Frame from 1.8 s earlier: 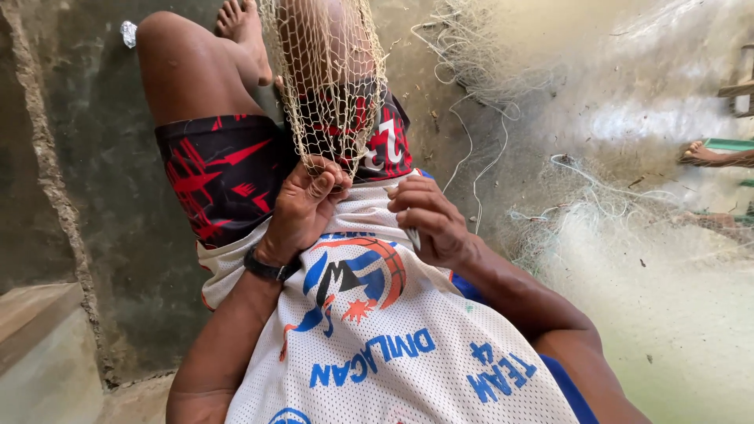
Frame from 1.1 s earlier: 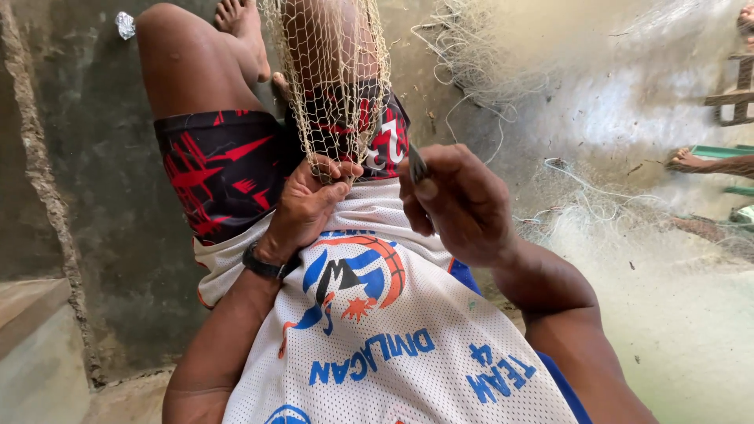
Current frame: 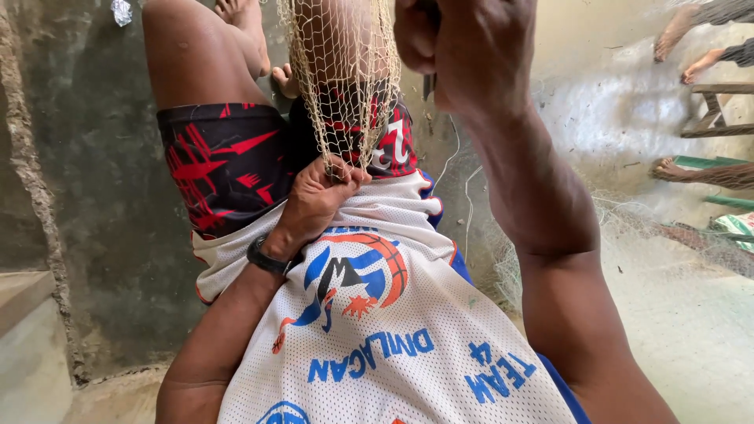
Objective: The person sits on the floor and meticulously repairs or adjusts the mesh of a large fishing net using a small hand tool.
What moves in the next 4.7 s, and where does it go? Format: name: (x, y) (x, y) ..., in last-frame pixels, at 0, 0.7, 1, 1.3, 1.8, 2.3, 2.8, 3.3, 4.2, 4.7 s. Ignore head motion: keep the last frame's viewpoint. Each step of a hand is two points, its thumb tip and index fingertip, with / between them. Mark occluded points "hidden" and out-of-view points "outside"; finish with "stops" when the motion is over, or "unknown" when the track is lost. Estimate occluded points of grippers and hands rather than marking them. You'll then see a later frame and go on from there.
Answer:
beige fishing net: (343, 82) (343, 76) (345, 76) (342, 73) (340, 73) (341, 73) (337, 64) (341, 75) (341, 80) (346, 83)
gray netting needle: (429, 65) (133, 312) (288, 232) (372, 189) (346, 173) (351, 182) (357, 172) (482, 148) (459, 148) (458, 148)
left hand: (356, 182)/(346, 182) (361, 176)/(349, 160) (334, 153)/(336, 153) (334, 158)/(337, 156) (331, 156)/(336, 156) (346, 162)/(353, 162) (347, 158)/(350, 159) (345, 160)/(349, 156) (345, 188)/(352, 161) (357, 183)/(358, 162)
right hand: outside/(431, 21) (204, 308)/(159, 285) (371, 232)/(352, 211) (378, 192)/(369, 178) (347, 180)/(340, 160) (350, 187)/(354, 177) (361, 177)/(361, 156) (492, 157)/(484, 146) (430, 129)/(423, 139) (434, 118)/(431, 128)

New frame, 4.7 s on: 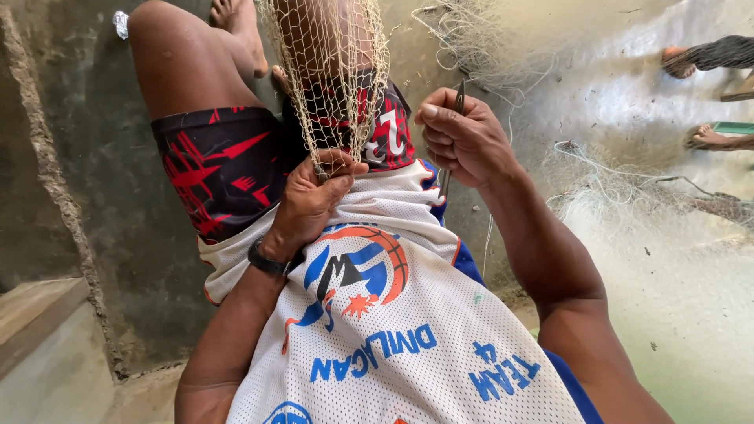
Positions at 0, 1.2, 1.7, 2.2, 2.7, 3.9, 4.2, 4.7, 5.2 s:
gray netting needle: (452, 137) (439, 187) (445, 190) (454, 199) (443, 197) (274, 233) (287, 235) (357, 187) (348, 182)
left hand: (351, 180)/(351, 158) (306, 164)/(306, 159) (305, 162)/(298, 170) (315, 168)/(310, 160) (317, 167)/(320, 164) (312, 173)/(314, 171) (306, 173)/(310, 170) (315, 177)/(311, 168) (321, 177)/(313, 168)
right hand: (424, 107)/(422, 118) (402, 186)/(394, 181) (409, 193)/(401, 189) (418, 209)/(408, 208) (425, 199)/(420, 188) (304, 247)/(277, 220) (324, 246)/(282, 218) (368, 196)/(355, 178) (361, 194)/(354, 174)

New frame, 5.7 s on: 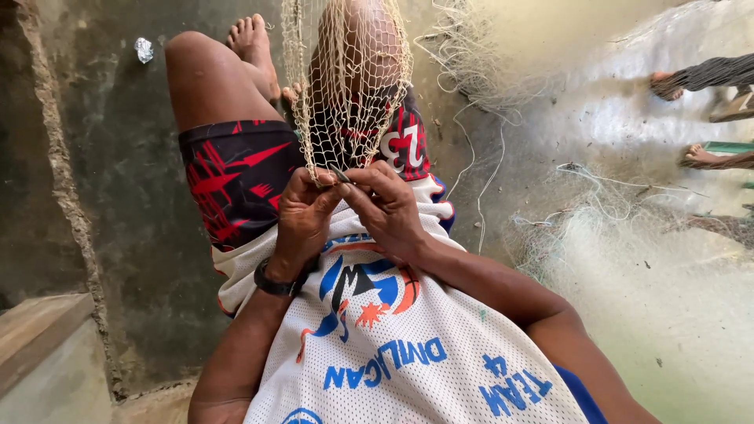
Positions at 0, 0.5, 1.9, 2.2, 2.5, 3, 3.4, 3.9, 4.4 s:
beige fishing net: (346, 87) (351, 84) (349, 115) (342, 145) (349, 155) (354, 164) (345, 151) (357, 100) (356, 98)
gray netting needle: (345, 179) (377, 170) hidden hidden (144, 11) (148, 13) (302, 132) (373, 187) (368, 186)
left hand: (339, 187)/(328, 183) (348, 189)/(337, 185) (343, 190)/(342, 181) (344, 189)/(342, 181) (343, 190)/(340, 184) (349, 193)/(347, 190) (343, 189)/(343, 194) (338, 182)/(342, 183) (342, 186)/(345, 184)
right hand: (348, 186)/(341, 172) (389, 167)/(382, 150) (330, 14)/(337, 37) (266, 23)/(268, 52) (180, 20)/(204, 55) (183, 27)/(214, 47) (272, 23)/(283, 47) (386, 192)/(379, 185) (376, 192)/(371, 179)

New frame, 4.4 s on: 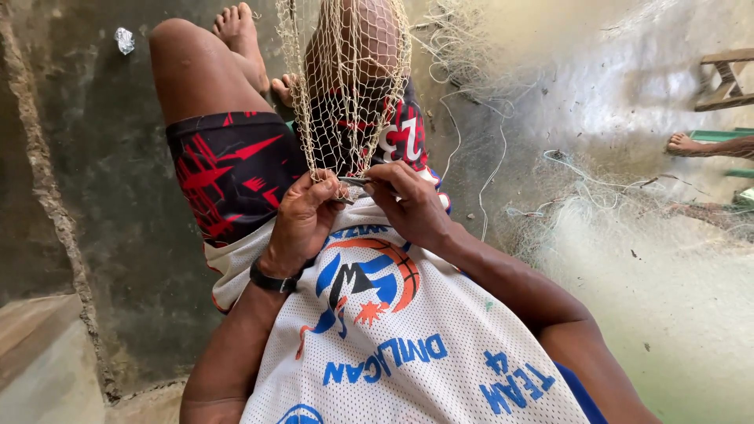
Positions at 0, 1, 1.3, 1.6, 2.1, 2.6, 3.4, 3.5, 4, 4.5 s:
beige fishing net: (346, 90) (333, 119) (335, 116) (343, 141) (349, 148) (327, 119) (342, 95) stops
gray netting needle: (360, 181) outside hidden hidden hidden (315, 26) (353, 192) (353, 190) (356, 187) (371, 183)
left hand: (334, 181)/(337, 179) (338, 188)/(341, 187) (346, 195)/(347, 186) (352, 196)/(355, 190) (356, 198)/(358, 196) (333, 192)/(337, 193) (328, 194)/(332, 192) stops
right hand: (369, 187)/(363, 174) (304, 23)/(289, 21) outside/(322, 41) (247, 13)/(266, 41) (184, 14)/(217, 31) (334, 55)/(327, 45) (349, 194)/(341, 178) (346, 193)/(339, 181) (351, 190)/(348, 181) (359, 189)/(361, 168)

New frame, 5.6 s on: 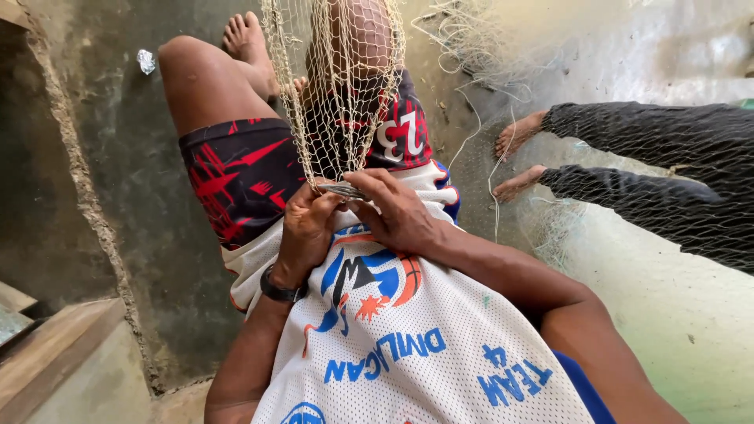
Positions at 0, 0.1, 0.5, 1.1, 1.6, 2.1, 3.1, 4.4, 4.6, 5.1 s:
beige fishing net: (333, 92) (335, 90) (342, 84) (326, 87) (305, 78) (321, 86) (326, 87) (328, 92) (327, 88) (324, 94)
gray netting needle: (349, 192) (334, 190) (459, 197) (426, 176) (413, 188) (392, 187) (358, 196) (384, 175) (387, 182) (366, 184)
left hand: (338, 194)/(342, 194) (343, 195)/(348, 194) (363, 181)/(365, 184) (327, 171)/(327, 168) (286, 164)/(286, 159) (310, 170)/(315, 171) (341, 164)/(345, 166) (336, 192)/(331, 173) (339, 198)/(329, 178) (335, 203)/(328, 192)
right hand: (349, 203)/(343, 174) (342, 198)/(334, 178) (460, 202)/(443, 191) (399, 177)/(394, 168) (399, 190)/(396, 180) (377, 175)/(373, 169) (350, 213)/(347, 214) (363, 186)/(361, 192) (366, 200)/(363, 200) (349, 204)/(345, 212)

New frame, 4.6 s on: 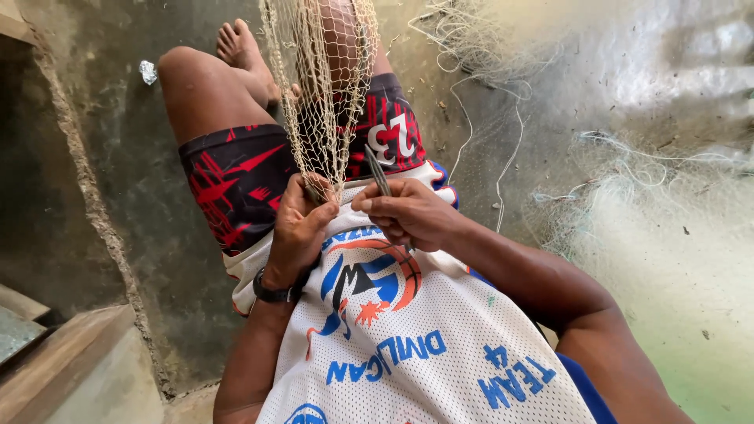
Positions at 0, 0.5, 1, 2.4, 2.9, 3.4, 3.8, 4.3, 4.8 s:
beige fishing net: (320, 94) (317, 100) (319, 100) (300, 104) (305, 108) (307, 107) (315, 96) (308, 106) (306, 107)
gray netting needle: (383, 186) (362, 189) (363, 183) (337, 187) (336, 195) (327, 202) (280, 234) (374, 197) (341, 192)
left hand: (336, 203)/(326, 184) (332, 209)/(325, 197) (327, 208)/(318, 201) (272, 200)/(281, 202) (278, 197)/(288, 197) (285, 197)/(292, 199) (281, 202)/(289, 201) (296, 199)/(302, 200) (295, 203)/(301, 204)
right hand: (362, 205)/(360, 205) (345, 209)/(341, 218) (342, 200)/(338, 206) (354, 182)/(343, 175) (357, 196)/(348, 191) (341, 204)/(334, 193) (300, 230)/(285, 209) (375, 195)/(361, 184) (363, 191)/(349, 185)

